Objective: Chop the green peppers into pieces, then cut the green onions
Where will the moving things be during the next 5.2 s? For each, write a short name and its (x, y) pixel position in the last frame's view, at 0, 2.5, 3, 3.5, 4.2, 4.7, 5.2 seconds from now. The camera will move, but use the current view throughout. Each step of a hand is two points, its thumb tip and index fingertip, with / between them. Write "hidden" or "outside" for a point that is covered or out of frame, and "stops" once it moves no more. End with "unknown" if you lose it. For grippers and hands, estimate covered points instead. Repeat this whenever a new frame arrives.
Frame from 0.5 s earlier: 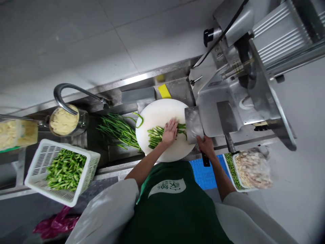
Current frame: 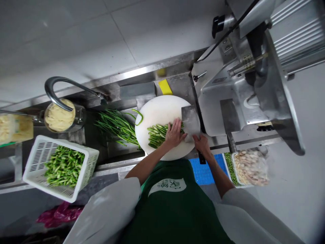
steel cleaver with black handle: (191, 125) hidden hidden (204, 134) (191, 123) (194, 132) (203, 131)
left hand: (186, 134)/(181, 121) (173, 129)/(173, 119) (181, 121)/(182, 112) (178, 129)/(178, 125) (182, 122)/(183, 123) (181, 121)/(182, 122) (163, 147)/(156, 131)

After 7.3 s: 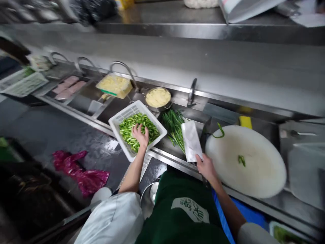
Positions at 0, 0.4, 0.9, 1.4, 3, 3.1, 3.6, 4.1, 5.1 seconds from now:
steel cleaver with black handle: (192, 144) (267, 188) (238, 160) (185, 141) (241, 158) (238, 160) (232, 151) (231, 149) (229, 147)
single curled green pepper: (221, 132) (221, 132) (221, 132) (221, 132) (230, 149) (231, 149) (229, 144) (229, 143) (237, 145)
left hand: (146, 128)/(143, 125) (223, 150)/(229, 148) (240, 153)/(241, 144) (146, 127)/(143, 122) (228, 148)/(227, 147) (228, 148)/(227, 148) (227, 148)/(227, 148) (225, 144)/(225, 145) (219, 145)/(219, 146)
right hand: (202, 156)/(203, 162) (265, 197)/(268, 208) (235, 172)/(230, 173) (198, 154)/(198, 157) (254, 183)/(247, 175) (252, 185)/(246, 175) (242, 172)/(238, 166) (239, 163)/(237, 162) (237, 165)/(235, 164)

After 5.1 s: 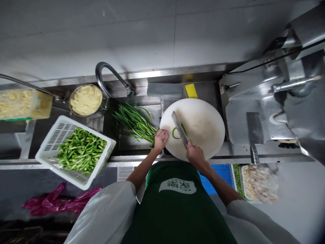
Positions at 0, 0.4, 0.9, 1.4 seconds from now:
steel cleaver with black handle: (180, 130) (177, 130) (200, 132) (224, 142)
single curled green pepper: (178, 131) (178, 131) (178, 131) (192, 132)
left hand: (169, 133)/(171, 133) (169, 134)/(171, 133) (173, 130)/(173, 124) (189, 133)/(189, 125)
right hand: (188, 147)/(188, 145) (184, 147)/(184, 143) (201, 143)/(203, 146) (223, 151)/(227, 156)

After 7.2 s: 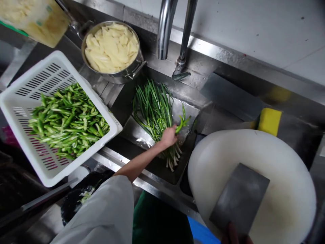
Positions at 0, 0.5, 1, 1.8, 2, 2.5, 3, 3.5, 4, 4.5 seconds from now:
bunch of long green peppers: (181, 123) (165, 127) (248, 180) (251, 191) (255, 197) (252, 195) (254, 196) (275, 211) (290, 226) (267, 202)
left hand: (176, 135)/(176, 128) (164, 134)/(163, 131) (241, 184)/(248, 180) (226, 209)/(229, 206) (231, 203)/(230, 196) (219, 199)/(223, 195) (237, 181)/(239, 177) (254, 188)/(252, 183) (256, 202)/(261, 211) (250, 190)/(250, 186)

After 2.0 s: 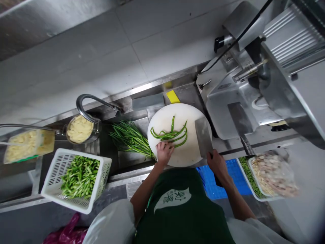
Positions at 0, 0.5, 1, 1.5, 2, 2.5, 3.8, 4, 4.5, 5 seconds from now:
steel cleaver with black handle: (204, 139) (204, 139) (204, 138) (204, 139) (205, 138) (205, 139) (203, 138) (204, 138) (205, 138) (213, 134)
bunch of long green peppers: (172, 136) (171, 136) (172, 136) (174, 135) (178, 135) (179, 133) (177, 137) (175, 136) (176, 137) (181, 133)
left hand: (170, 147)/(171, 145) (165, 150)/(167, 147) (166, 136)/(168, 133) (166, 133)/(168, 132) (168, 138)/(176, 139) (175, 134)/(176, 133) (178, 129)/(181, 124) (168, 125)/(169, 121) (161, 140)/(158, 133) (171, 139)/(170, 135)
right hand: (208, 153)/(210, 155) (208, 153)/(210, 154) (208, 152)/(210, 154) (208, 152)/(209, 154) (209, 152)/(210, 154) (208, 152)/(209, 154) (207, 153)/(207, 154) (209, 153)/(209, 154) (211, 155)/(212, 152) (216, 151)/(217, 155)

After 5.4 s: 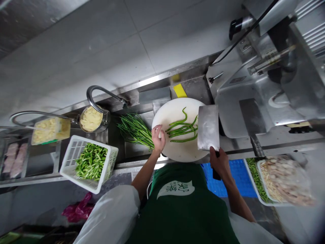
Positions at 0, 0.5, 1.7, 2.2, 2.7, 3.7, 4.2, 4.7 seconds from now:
steel cleaver with black handle: (209, 130) (187, 131) (177, 126) (196, 125) (199, 126) (190, 131) (183, 125) (203, 119)
left hand: (161, 130)/(162, 125) (178, 133)/(171, 123) (176, 134)/(171, 123) (174, 124)/(177, 122) (175, 125)/(172, 118) (182, 133)/(176, 122) (181, 133)/(176, 122) (174, 131)/(172, 122)
right hand: (211, 148)/(210, 151) (192, 143)/(194, 147) (180, 139)/(183, 141) (199, 138)/(201, 142) (202, 139)/(204, 144) (196, 143)/(199, 147) (186, 139)/(190, 142) (206, 134)/(209, 139)

